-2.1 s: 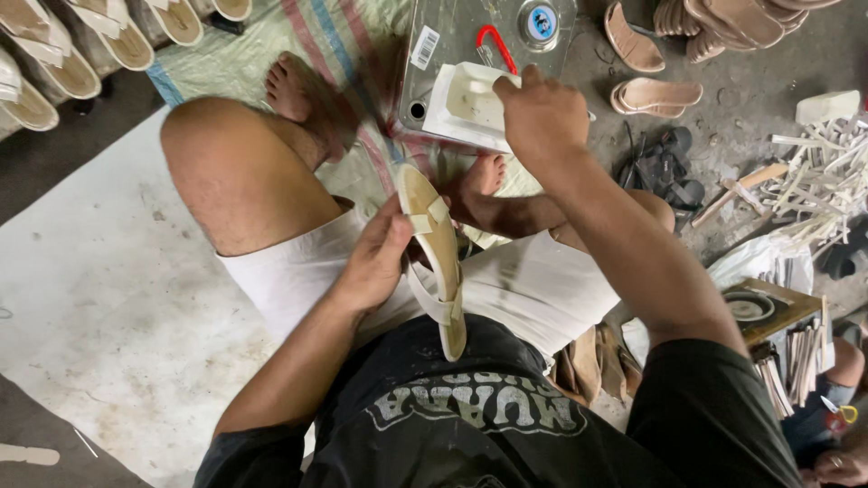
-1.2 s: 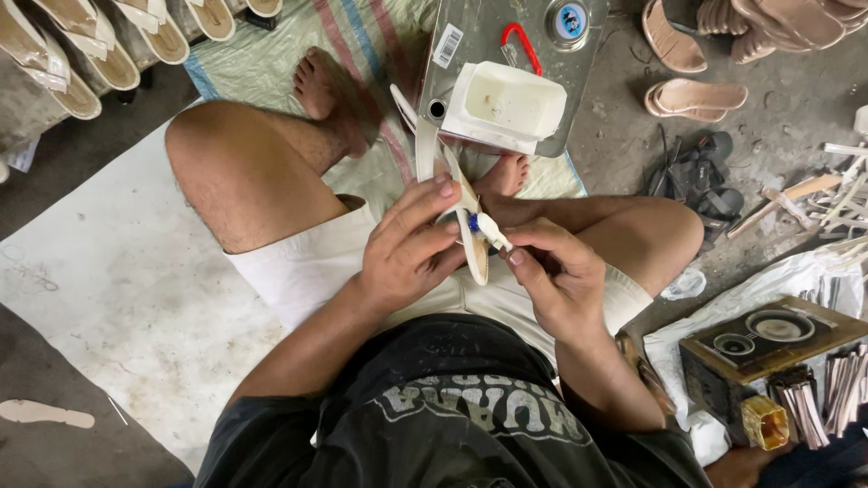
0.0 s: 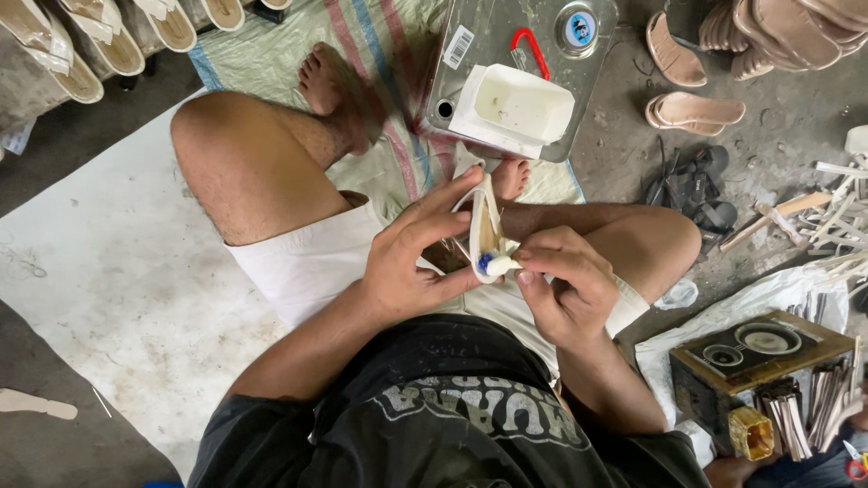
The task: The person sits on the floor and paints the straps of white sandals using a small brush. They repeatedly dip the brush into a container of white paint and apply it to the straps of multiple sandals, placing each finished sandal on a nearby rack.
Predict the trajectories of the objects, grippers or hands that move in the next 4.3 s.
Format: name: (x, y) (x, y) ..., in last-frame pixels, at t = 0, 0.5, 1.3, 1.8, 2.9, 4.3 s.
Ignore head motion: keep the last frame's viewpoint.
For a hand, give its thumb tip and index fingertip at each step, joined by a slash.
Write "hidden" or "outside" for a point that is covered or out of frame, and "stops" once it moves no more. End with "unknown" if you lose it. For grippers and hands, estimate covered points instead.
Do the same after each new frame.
white and blue toothbrush: (523, 266) (537, 256) (538, 275) (551, 280) (589, 274) (577, 207)
white strapped sandal with tan underside: (484, 228) (497, 258) (492, 270) (489, 262) (461, 189) (475, 205)
left hand: (493, 277)/(467, 219) (489, 324)/(487, 214) (473, 299)/(487, 181) (472, 284)/(481, 175) (382, 185)/(413, 96) (444, 234)/(477, 215)
right hand: (521, 267)/(527, 258) (537, 257)/(544, 249) (536, 271)/(541, 265) (556, 270)/(559, 265) (524, 293)/(518, 257) (583, 212)/(580, 197)

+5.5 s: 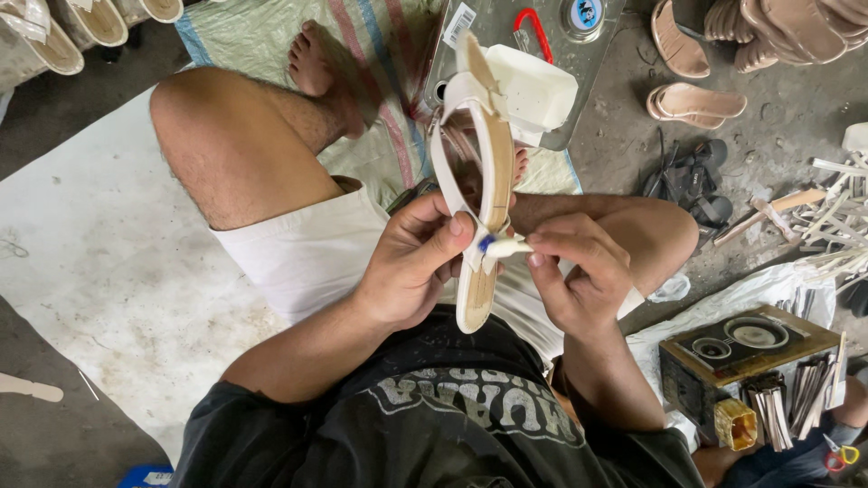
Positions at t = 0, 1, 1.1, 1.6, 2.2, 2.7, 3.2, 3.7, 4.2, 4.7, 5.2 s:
white and blue toothbrush: (530, 247) (532, 256) (536, 270) (537, 272) (627, 209) (551, 96) (589, 164) (507, 244) (520, 263) (567, 192) (561, 203)
white strapped sandal with tan underside: (486, 190) (458, 179) (446, 172) (436, 159) (498, 155) (462, 175) (439, 187) (470, 197) (477, 203) (495, 241) (488, 248)
left hand: (461, 224)/(484, 212) (457, 224)/(472, 198) (450, 216)/(463, 185) (444, 205)/(458, 180) (493, 223)/(481, 193) (472, 217)/(434, 152) (448, 210)/(426, 188) (469, 221)/(449, 224) (478, 231)/(465, 200) (475, 260)/(491, 182) (466, 249)/(494, 188)
right hand: (532, 245)/(540, 237) (534, 256)/(541, 247) (535, 265)/(541, 255) (540, 270)/(547, 262) (557, 202)/(578, 196) (556, 108)/(555, 91) (589, 163)/(592, 158) (508, 258)/(507, 242) (513, 270)/(518, 257) (563, 203)/(574, 186) (560, 204)/(568, 193)

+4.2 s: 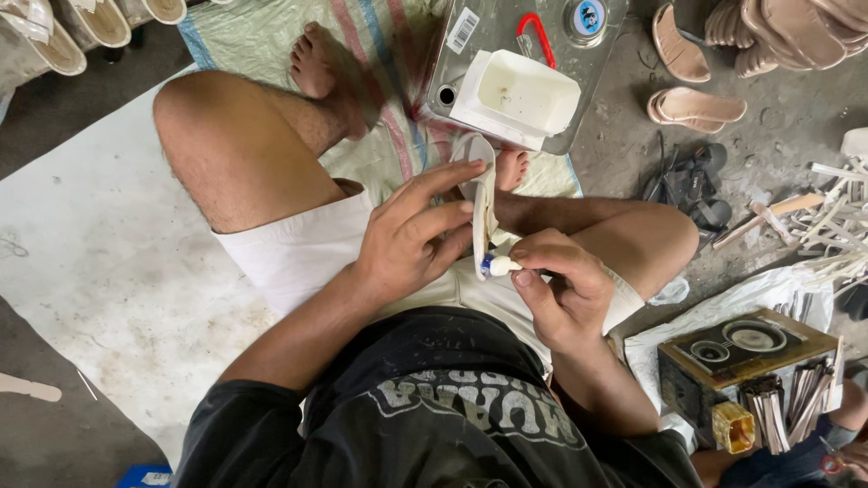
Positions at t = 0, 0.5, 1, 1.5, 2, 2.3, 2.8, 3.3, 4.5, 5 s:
white and blue toothbrush: (523, 267) (572, 196) (566, 207) (556, 226) (538, 259) (579, 117) (591, 125) (543, 228) (529, 257) (518, 284)
white strapped sandal with tan underside: (481, 206) (493, 242) (488, 248) (485, 265) (486, 262) (458, 234) (444, 223) (478, 244) (489, 212) (488, 191)
left hand: (482, 234)/(469, 203) (479, 263)/(496, 185) (470, 253)/(498, 192) (467, 254)/(501, 202) (460, 241)/(495, 189) (442, 190)/(469, 192) (420, 178)/(451, 174) (462, 202)/(488, 207) (454, 201)/(477, 199) (451, 190)/(475, 188)
right hand: (517, 273)/(522, 261) (568, 207)/(578, 190) (565, 208)/(572, 198) (558, 221)/(565, 216) (555, 253)/(557, 245) (590, 137)/(594, 125) (595, 134)/(593, 125) (552, 235)/(553, 220) (527, 257)/(532, 248) (522, 275)/(526, 273)

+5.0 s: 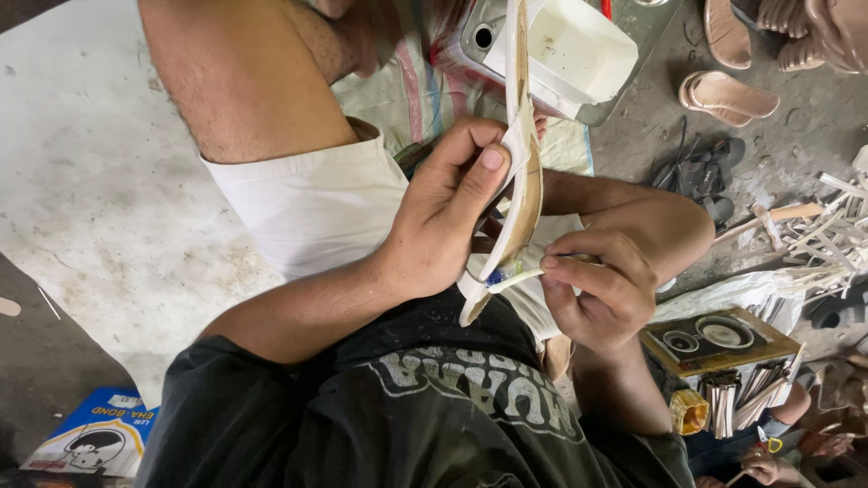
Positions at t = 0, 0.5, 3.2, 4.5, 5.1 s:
white and blue toothbrush: (540, 271) (537, 277) (609, 132) (634, 13) (625, 190)
white strapped sandal with tan underside: (517, 163) (513, 167) outside stops
white strapped sandal with tan underside: hidden hidden hidden (498, 163) (515, 152)
left hand: (495, 157)/(519, 159) (489, 141)/(519, 144) unknown
right hand: (544, 262)/(553, 261) (547, 267)/(554, 259) (548, 134)/(571, 126) (645, 46)/(636, 26) (632, 190)/(634, 171)

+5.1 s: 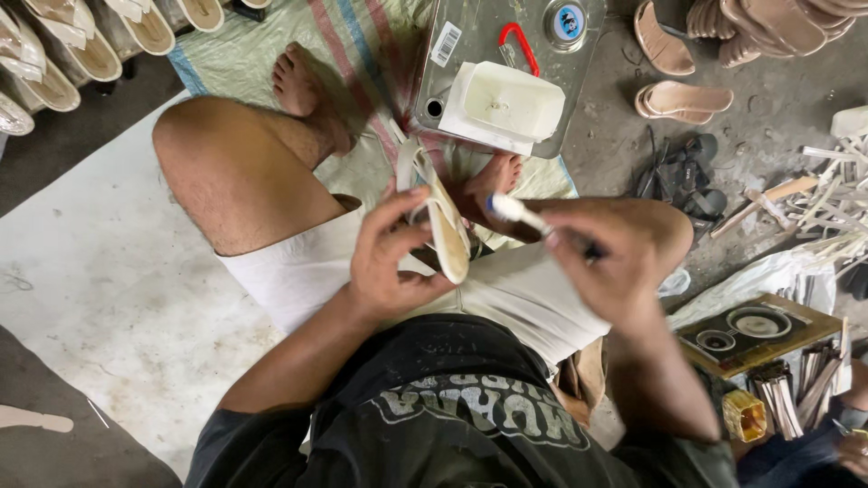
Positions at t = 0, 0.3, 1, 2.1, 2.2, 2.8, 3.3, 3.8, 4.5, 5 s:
white and blue toothbrush: (545, 226) (504, 246) (509, 247) (521, 266) (522, 265) (515, 275) (514, 260) (522, 215) (526, 241) (526, 97)
white strapped sandal with tan underside: (439, 217) (443, 208) (464, 230) (475, 268) (475, 270) (459, 259) (458, 254) (464, 279) (427, 178) (420, 204)
left hand: (465, 263)/(428, 220) (469, 253)/(451, 239) (477, 287)/(450, 233) (457, 323)/(460, 210) (451, 321)/(464, 210) (435, 288)/(439, 179) (435, 281)/(438, 177) (421, 291)/(451, 191) (423, 242)/(448, 189) (400, 210)/(426, 193)
right hand: (551, 225)/(548, 210) (505, 257)/(507, 240) (510, 259)/(515, 246) (522, 263)/(528, 254) (523, 262)/(528, 254) (514, 264)/(514, 257) (518, 257)/(521, 253) (527, 229)/(526, 221) (486, 271)/(479, 243) (533, 107)/(529, 94)

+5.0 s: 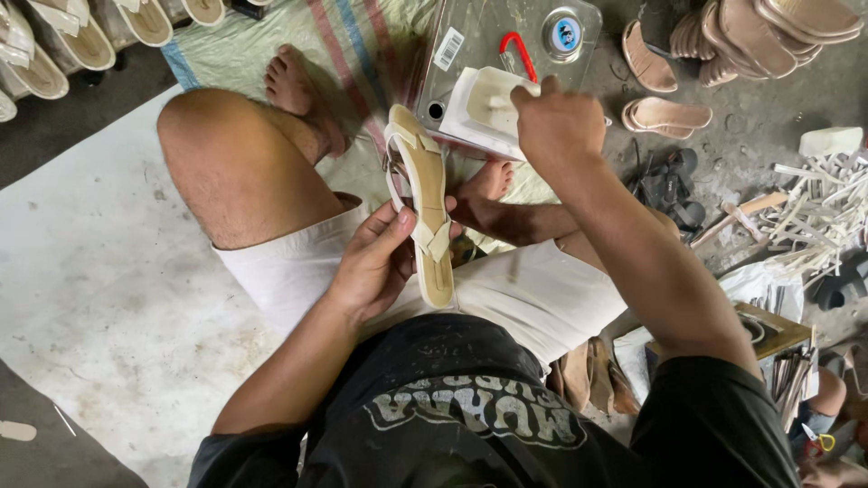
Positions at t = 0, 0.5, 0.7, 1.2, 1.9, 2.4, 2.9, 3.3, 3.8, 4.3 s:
white and blue toothbrush: (526, 104) (542, 217) (521, 212) (516, 242) (512, 261) (521, 255) (516, 271) (516, 276) (574, 289) (581, 164)
white strapped sandal with tan underside: (425, 206) (453, 213) (473, 228) (469, 211) (459, 199) (458, 195) (425, 182) (422, 183) (501, 194) (477, 198)
left hand: (405, 212)/(430, 196) (416, 237)/(445, 221) (437, 259)/(471, 241) (446, 253)/(465, 239) (444, 241)/(462, 225) (456, 245)/(469, 220) (446, 234)/(446, 193) (431, 222)/(439, 191) (479, 233)/(471, 198) (488, 238)/(461, 180)
right hand: (533, 114)/(529, 102) (551, 215)/(547, 202) (527, 220)/(527, 208) (521, 241)/(524, 232) (511, 261)/(518, 253) (526, 257)/(529, 248) (523, 272)/(527, 263) (516, 276)/(522, 268) (530, 246)/(557, 242) (575, 189)/(589, 169)

